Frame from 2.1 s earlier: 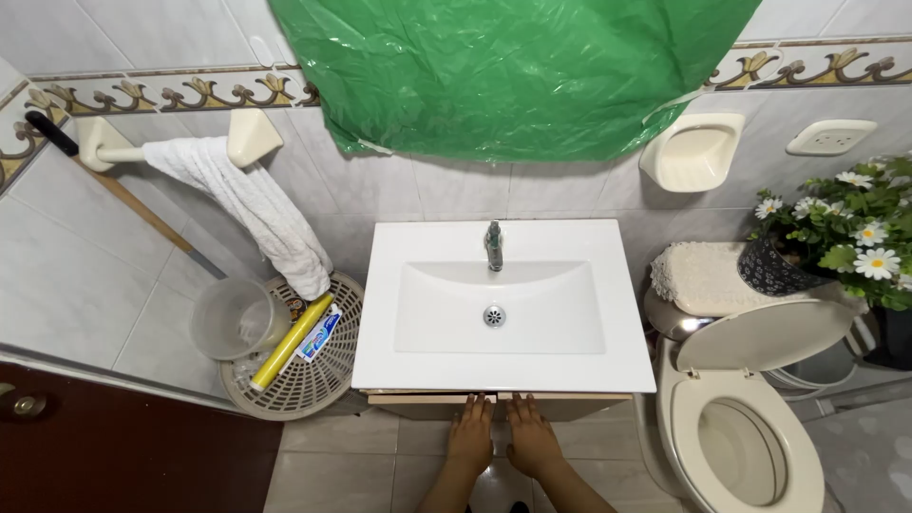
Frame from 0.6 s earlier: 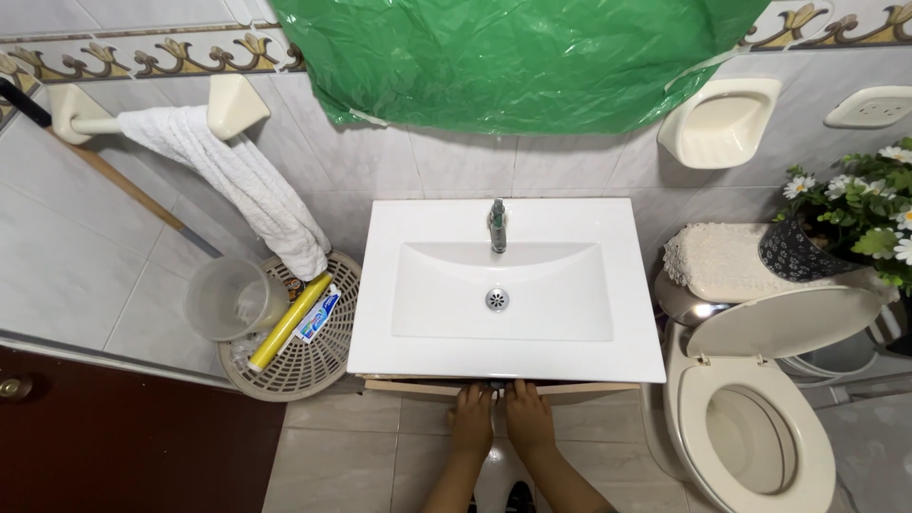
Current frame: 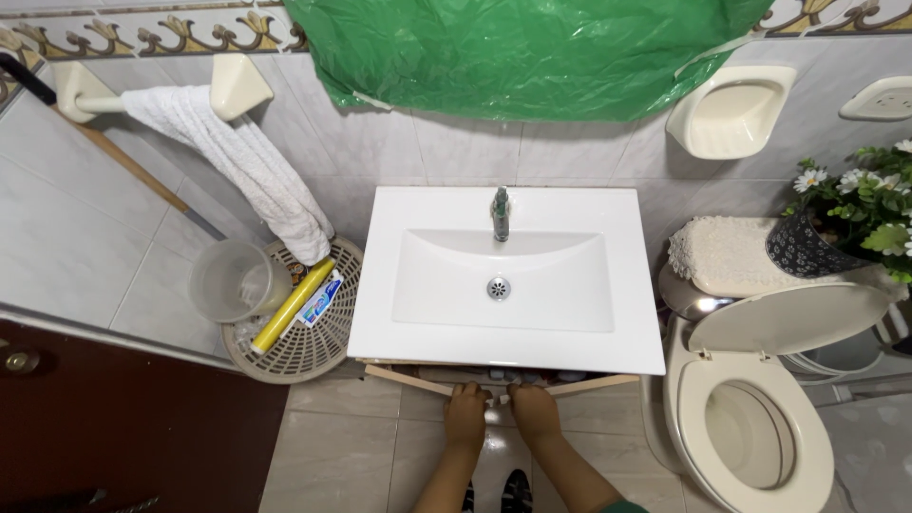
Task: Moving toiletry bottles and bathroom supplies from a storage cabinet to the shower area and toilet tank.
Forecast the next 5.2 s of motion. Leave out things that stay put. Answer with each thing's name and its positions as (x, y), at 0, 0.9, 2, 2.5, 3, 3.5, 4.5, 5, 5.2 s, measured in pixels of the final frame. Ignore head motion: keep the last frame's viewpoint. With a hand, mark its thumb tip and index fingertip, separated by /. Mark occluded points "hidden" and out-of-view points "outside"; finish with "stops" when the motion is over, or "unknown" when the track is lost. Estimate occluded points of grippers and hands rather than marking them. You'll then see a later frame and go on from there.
left wooden cabinet door: (425, 385) (403, 410) (384, 427) stops
right wooden cabinet door: (577, 388) (582, 426) (607, 446) (600, 427) stops
left hand: (483, 405)/(492, 399) (425, 481)/(445, 474) (359, 504)/(362, 459) (471, 501)/(479, 494) (499, 430)/(503, 420) (489, 406)/(497, 396) (479, 420)/(473, 404) (465, 389)/(449, 375) (460, 373)/(444, 362)
right hand: (521, 404)/(515, 402) (578, 488)/(572, 484) (640, 508)/(637, 481) outside/(525, 504) (503, 434)/(502, 425) (496, 417)/(493, 403) (487, 424)/(486, 409) (472, 393)/(477, 377) (464, 378)/(475, 363)

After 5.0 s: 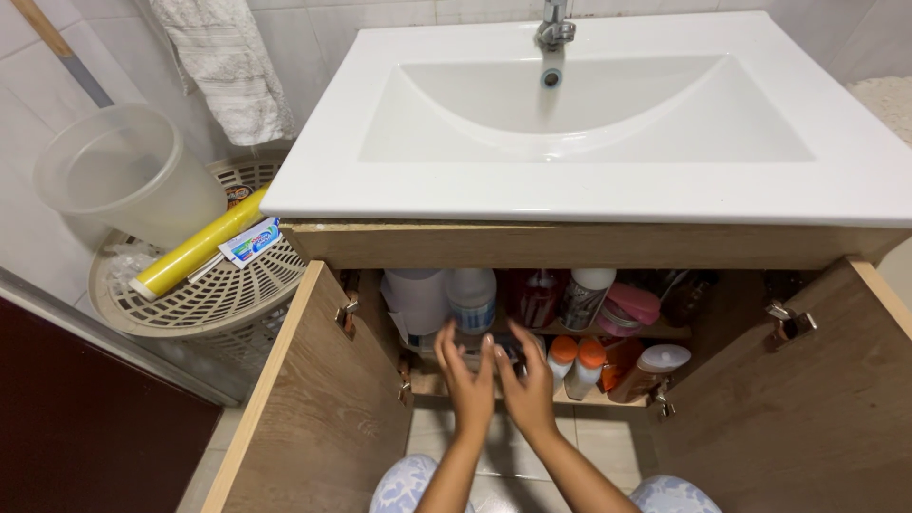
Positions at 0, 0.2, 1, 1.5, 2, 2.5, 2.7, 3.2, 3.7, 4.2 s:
translucent pump bottle with blue label: (472, 299) (473, 300) (473, 301) (479, 312) (492, 377) (521, 402) (520, 401) (518, 374) (533, 250) (604, 16)
left hand: (487, 343)/(456, 321) (476, 325)/(447, 305) (479, 320)/(450, 303) (479, 338)/(453, 320) (493, 408)/(464, 382) (523, 445)/(488, 390) (524, 443)/(489, 387) (521, 413)/(480, 353) (535, 293)/(492, 231) (622, 52)/(537, 37)
right hand: (500, 350)/(509, 324) (484, 331)/(504, 307) (476, 316)/(504, 291) (470, 340)/(500, 324) (491, 410)/(517, 370) (508, 445)/(550, 398) (508, 447)/(551, 396) (522, 433)/(561, 364) (532, 323)/(578, 250) (597, 147)/(659, 54)

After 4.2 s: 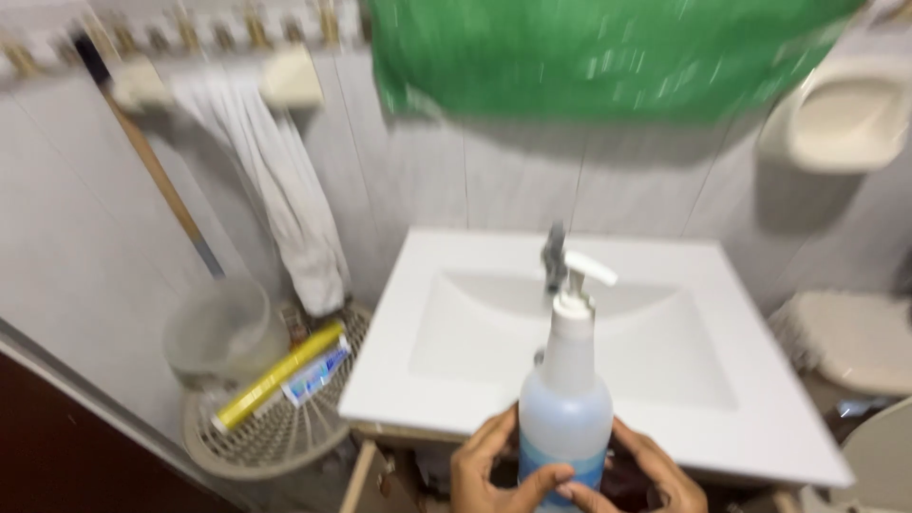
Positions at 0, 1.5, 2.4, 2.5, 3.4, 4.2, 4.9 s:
translucent pump bottle with blue label: (566, 413) (543, 265) (433, 228) (434, 231) (428, 238) (421, 238) (419, 229)
left hand: (570, 465)/(528, 399) (582, 200)/(509, 157) (404, 187)/(398, 169) (402, 194)/(399, 173) (400, 200)/(395, 183) (393, 196)/(384, 179) (422, 288)/(413, 269)
right hand: (564, 481)/(606, 413) (570, 232)/(621, 158) (400, 194)/(434, 171) (401, 199)/(435, 179) (400, 208)/(428, 189) (391, 207)/(425, 185) (432, 268)/(445, 247)

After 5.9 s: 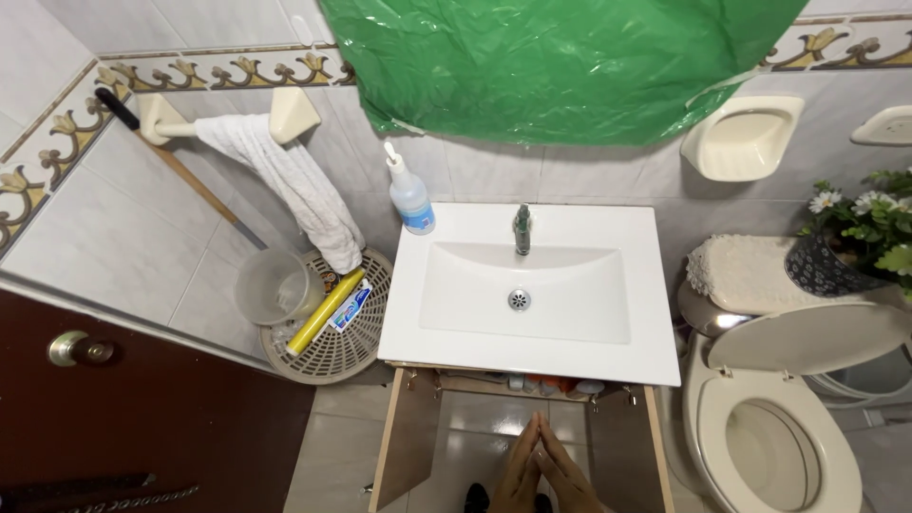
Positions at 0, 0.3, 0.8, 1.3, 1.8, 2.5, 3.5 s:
left hand: (539, 451)/(537, 416) (525, 447)/(526, 410) (520, 444)/(526, 418) (514, 437)/(517, 412) (509, 428)/(511, 405) (513, 405)/(503, 382) (514, 385)/(493, 355)
right hand: (536, 449)/(540, 415) (518, 422)/(524, 395) (515, 426)/(521, 399) (517, 428)/(523, 405) (518, 422)/(524, 402) (517, 407)/(524, 389) (506, 388)/(522, 377)

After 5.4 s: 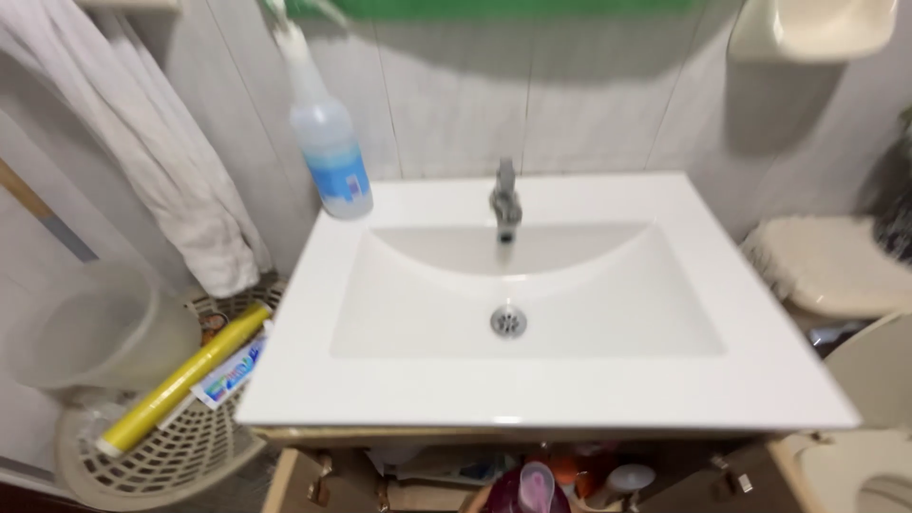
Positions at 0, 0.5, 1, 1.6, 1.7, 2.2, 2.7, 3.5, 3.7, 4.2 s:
red soap pump bottle: hidden hidden (812, 375) (726, 117) (706, 118) (652, 149) (653, 168) (651, 178) stops

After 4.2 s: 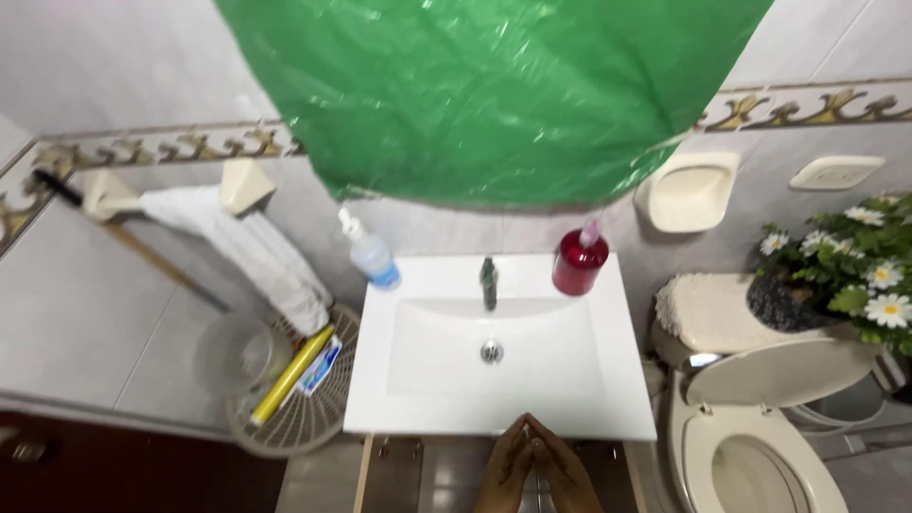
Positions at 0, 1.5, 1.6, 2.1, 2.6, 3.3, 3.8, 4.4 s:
left hand: (531, 449)/(524, 417) outside/(493, 493) outside/(495, 488) (480, 487)/(479, 464) (466, 472)/(461, 451) (443, 461)/(433, 446) (439, 418)/(408, 407) (436, 428)/(406, 412)
right hand: (535, 444)/(528, 417) outside/(499, 493) outside/(499, 486) (482, 483)/(480, 461) (469, 469)/(464, 448) (454, 451)/(459, 430) (436, 422)/(447, 396) (437, 418)/(448, 396)

